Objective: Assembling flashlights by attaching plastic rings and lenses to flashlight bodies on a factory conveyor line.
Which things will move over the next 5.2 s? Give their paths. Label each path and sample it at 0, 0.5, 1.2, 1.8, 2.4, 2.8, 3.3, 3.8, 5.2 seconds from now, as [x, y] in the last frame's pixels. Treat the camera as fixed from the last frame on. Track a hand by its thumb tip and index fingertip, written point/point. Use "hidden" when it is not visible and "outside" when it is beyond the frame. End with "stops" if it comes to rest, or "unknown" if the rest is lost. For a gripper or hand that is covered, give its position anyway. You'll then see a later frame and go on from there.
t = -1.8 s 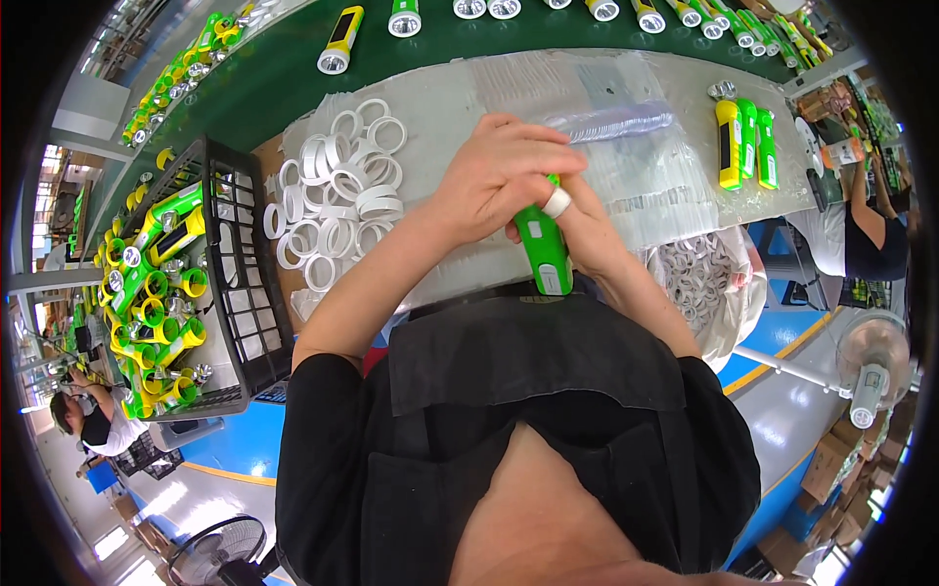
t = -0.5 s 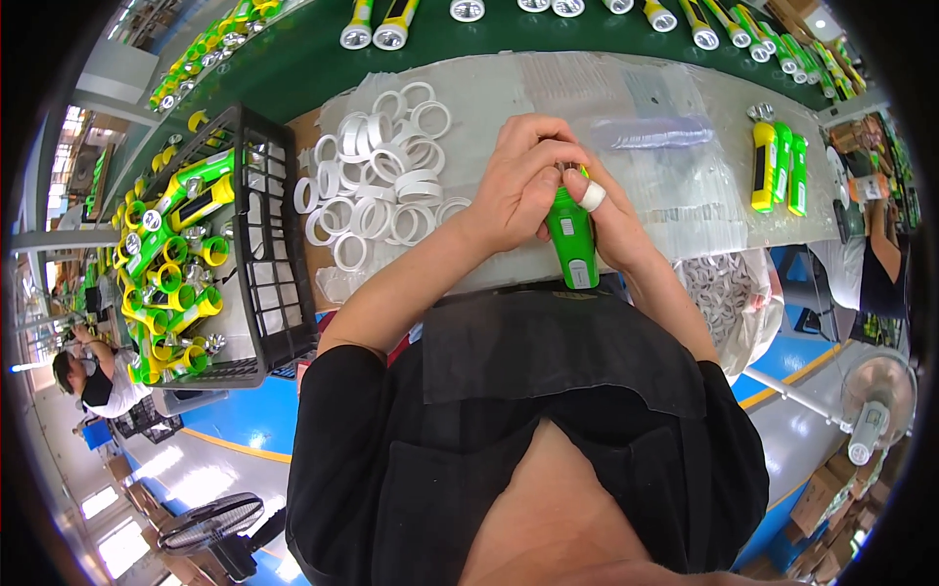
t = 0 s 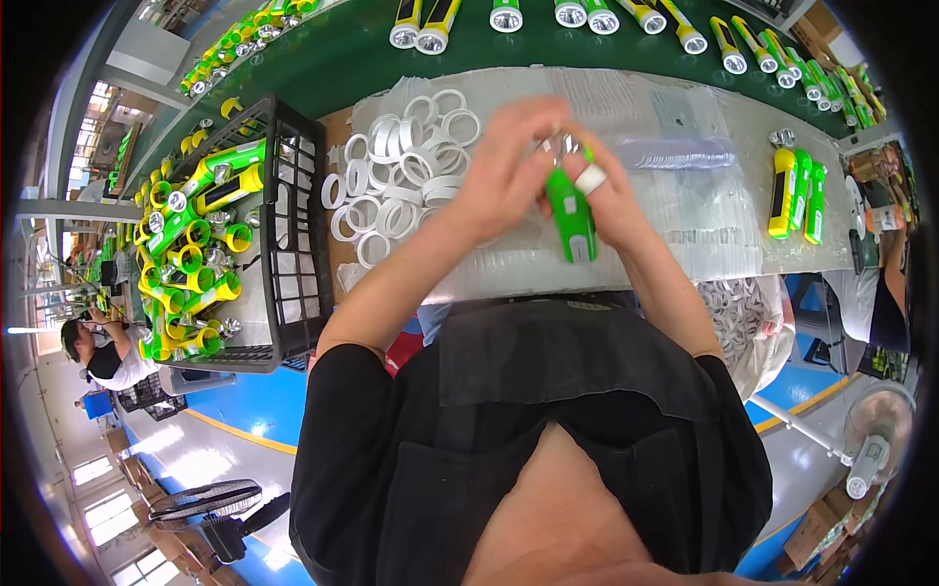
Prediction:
green and yellow flashlight: [569, 205] [588, 166] [591, 170] [604, 182] [606, 185] [605, 186] [603, 186] [591, 166] [556, 27]
white plastic ring: hidden [503, 75] [589, 122] [627, 137] [637, 137] [636, 138] [634, 119] [595, 123] hidden
left hand: [541, 140]/[552, 108] [513, 97]/[505, 62] [584, 161]/[590, 124] [629, 178]/[626, 132] [640, 173]/[637, 128] [641, 173]/[636, 130] [635, 166]/[628, 127] [615, 157]/[596, 116] [661, 112]/[649, 68]
right hand: [569, 146]/[545, 136] [585, 127]/[574, 102] [598, 144]/[601, 96] [639, 163]/[634, 120] [623, 153]/[651, 121] [627, 159]/[652, 124] [625, 131]/[644, 99] [548, 188]/[581, 147] [761, 153]/[786, 143]

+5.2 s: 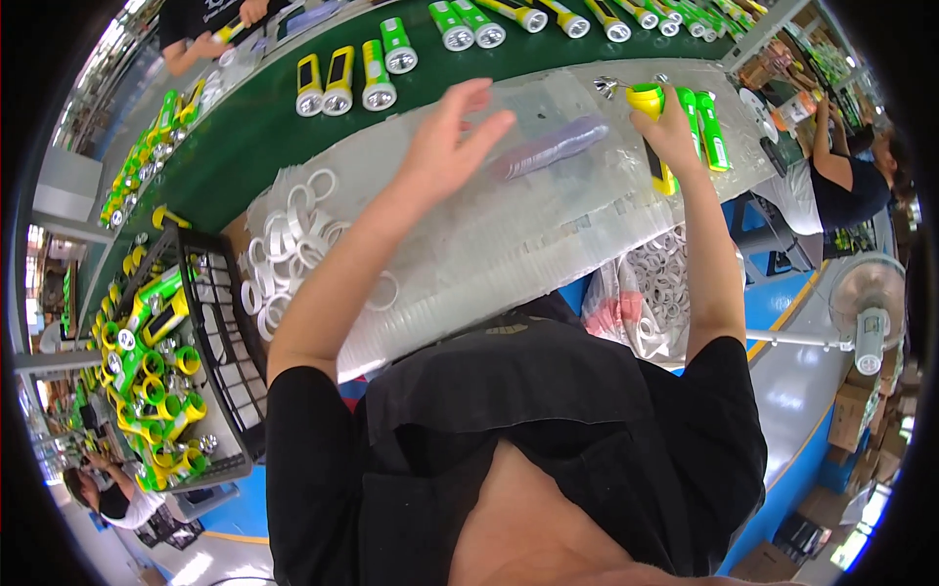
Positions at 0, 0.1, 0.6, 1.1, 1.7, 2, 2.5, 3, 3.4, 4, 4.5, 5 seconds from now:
green and yellow flashlight: [654, 139] [625, 151] [468, 272] [526, 257] [533, 254] [514, 257] [428, 278] [397, 217] [405, 215] [412, 216] [431, 220] [438, 220]
white plastic ring: hidden hidden hidden hidden hidden hidden hidden [326, 181] [410, 152] [450, 149] [467, 150] [467, 139]
left hand: [506, 118]/[485, 80] [533, 124]/[493, 78] [439, 167]/[450, 165] [500, 155]/[481, 126] [505, 178]/[494, 142] [497, 198]/[512, 165] [442, 222]/[465, 190] [341, 195]/[324, 168] [425, 186]/[415, 156] [464, 194]/[452, 153] [484, 189]/[462, 153] [479, 176]/[461, 143]
right hand: [631, 109]/[655, 86] [599, 122]/[614, 95] [456, 234]/[456, 198] [542, 177]/[513, 170] [544, 179]/[515, 173] [517, 195]/[494, 186] [452, 213]/[433, 209] [433, 161]/[417, 141] [427, 162]/[411, 142] [473, 161]/[455, 110] [474, 172]/[479, 132] [452, 152]/[458, 96]

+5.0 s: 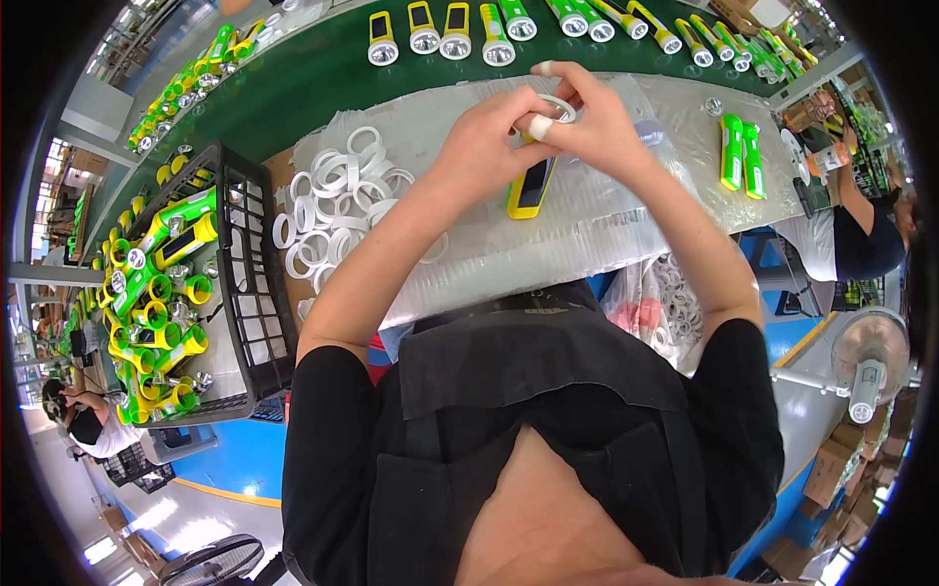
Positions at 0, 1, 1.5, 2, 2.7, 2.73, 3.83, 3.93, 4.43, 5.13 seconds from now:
green and yellow flashlight: [534, 168] [336, 55] [379, 59] stops
green and yellow flashlight: [731, 151] [728, 153] [689, 136] [566, 192] [615, 220] [618, 220] [515, 161] [511, 162] [524, 156] [541, 167]
white plastic ring: hidden hidden hidden hidden hidden hidden hidden hidden [484, 106] [544, 127]
left hand: [555, 149]/[545, 114] [331, 62]/[312, 54] [570, 89]/[537, 51] [502, 123]/[512, 118] [570, 161]/[554, 120] [570, 161]/[554, 120] [432, 100]/[405, 79] [399, 117]/[363, 108] [486, 138]/[484, 111] [545, 169]/[547, 122]
right hand: [531, 122]/[542, 73] [717, 139]/[739, 134] [658, 108]/[688, 83] [527, 191]/[539, 151] [622, 167]/[591, 155] [622, 168]/[592, 156] [523, 130]/[504, 110] [512, 128]/[502, 105] [500, 135]/[491, 109] [563, 145]/[547, 101]

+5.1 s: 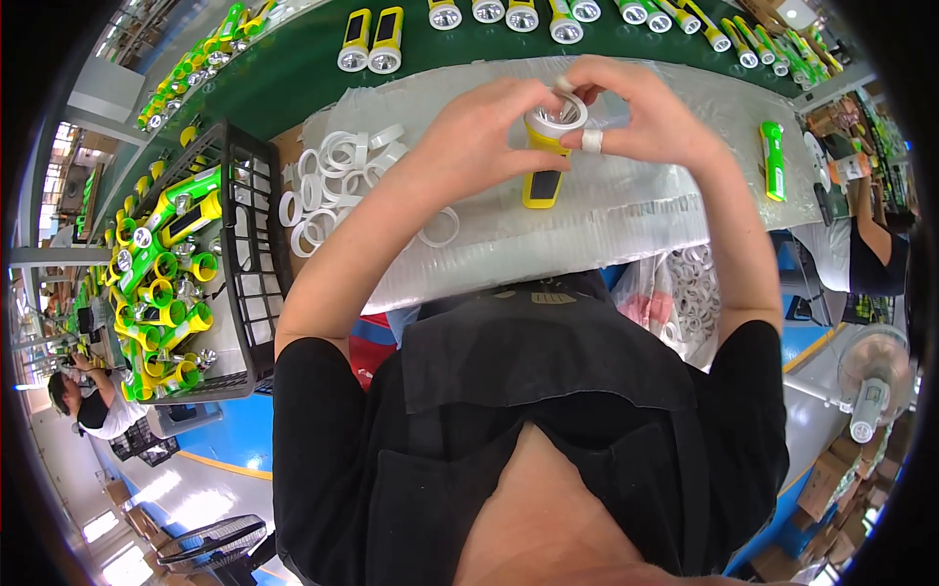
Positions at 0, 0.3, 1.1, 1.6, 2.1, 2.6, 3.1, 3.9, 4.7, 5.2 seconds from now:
green and yellow flashlight: [547, 157] [552, 161] [544, 150] [485, 89] [443, 4] [473, 14] stops
green and yellow flashlight: [773, 161] [773, 161] [773, 161] [773, 161] [770, 161] [656, 115] [594, 230] [627, 234] [536, 236] [502, 149]
left hand: [556, 157]/[559, 108] [575, 152]/[566, 111] [568, 137]/[548, 101] [432, 44]/[439, 34] [452, 37]/[443, 24] [584, 59]/[582, 73] [563, 185]/[589, 161] [580, 146]/[578, 108] [525, 182]/[551, 161] [409, 114]/[397, 115]
right hand: [575, 132]/[559, 86] [583, 134]/[569, 99] [536, 154]/[556, 109] [586, 102]/[587, 92] [755, 132]/[771, 137] [612, 114]/[631, 71] [537, 199]/[526, 174] [634, 183]/[611, 166] [541, 177]/[513, 163] [508, 117]/[502, 91]

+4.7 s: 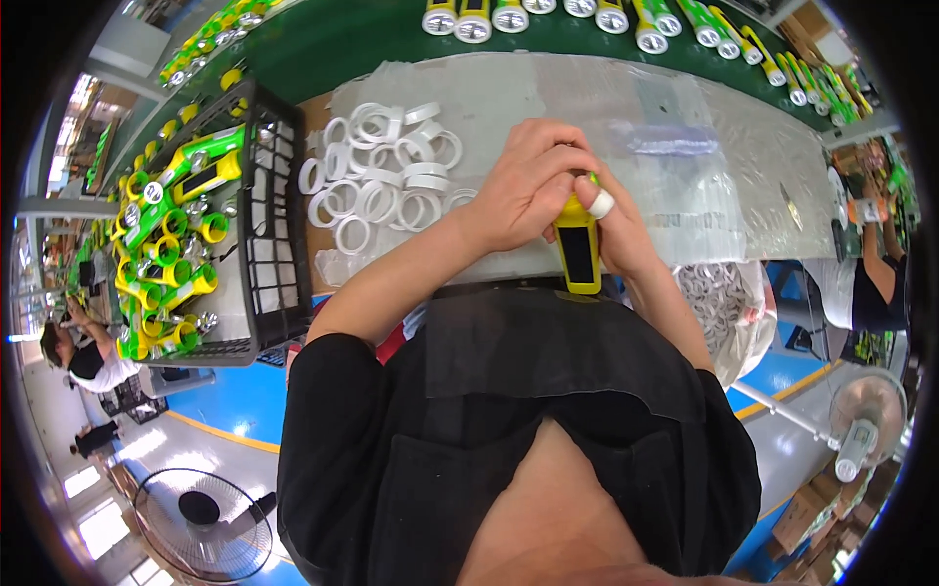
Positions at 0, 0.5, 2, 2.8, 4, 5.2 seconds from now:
green and yellow flashlight: [577, 234] [562, 145] [567, 151] [581, 143] [587, 162] [468, 91]
white plastic ring: hidden hidden [609, 73] [573, 100] [607, 98] hidden
left hand: [564, 177]/[591, 160] [446, 94]/[433, 93] [605, 100]/[597, 83] [566, 141]/[562, 109] [611, 139]/[594, 103] [434, 21]/[444, 11]
right hand: [579, 175]/[551, 157] [553, 110]/[548, 83] [555, 114]/[538, 94] [590, 124]/[590, 58] [606, 109]/[620, 61] [506, 118]/[506, 110]

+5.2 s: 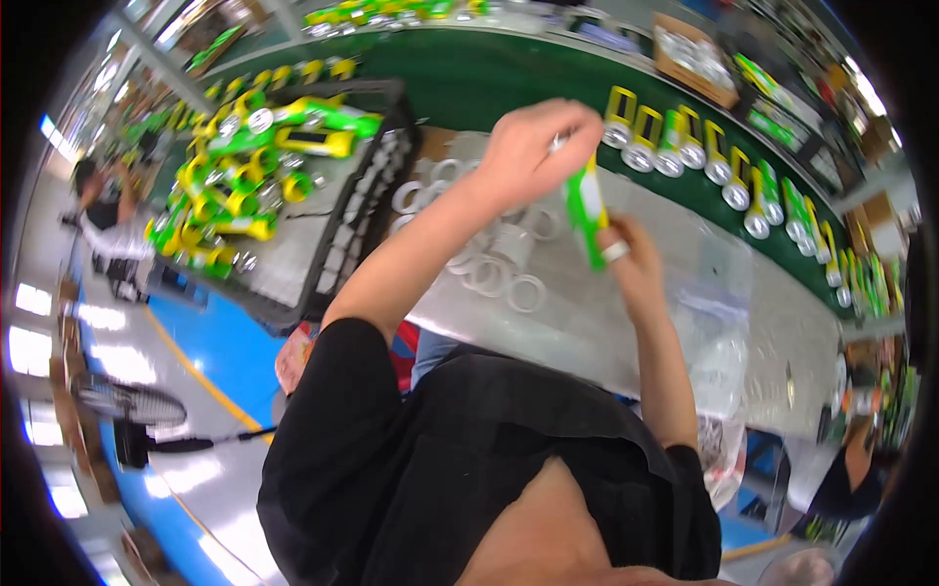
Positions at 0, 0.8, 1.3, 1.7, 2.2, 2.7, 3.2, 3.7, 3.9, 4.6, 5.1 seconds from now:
green and yellow flashlight: [585, 201] [603, 106] stops
pair of green and yellow flashlights: hidden hidden [214, 152] [222, 119] [190, 109] [356, 86] [437, 112] [411, 114] [435, 119] [472, 134] [548, 177]
green and yellow flashlight: hidden hidden [246, 101] [246, 101] [246, 101] [246, 101] [256, 100] [345, 102] [376, 102] [429, 130] [506, 157]
green and yellow flashlight: hidden hidden hidden hidden [233, 133] [233, 133] [233, 133] [233, 133] [233, 133] [264, 128] [272, 125]
left hand: [590, 132]/[599, 126] [250, 102]/[244, 80] [211, 164]/[219, 137] [231, 127]/[232, 97] [206, 103]/[193, 99] [376, 70]/[369, 47] [258, 109]/[261, 85] [361, 96]/[356, 88] [392, 109]/[384, 83] [253, 139]/[257, 113] [258, 129]/[270, 91]
right hand: [597, 233]/[599, 225] [631, 251]/[631, 233] [635, 247]/[636, 241] [635, 252]/[637, 254] [639, 227]/[640, 226] [335, 118]/[369, 63] [425, 106]/[430, 103] [396, 120]/[396, 106] [420, 131]/[417, 119] [468, 137]/[441, 111] [550, 187]/[512, 142]

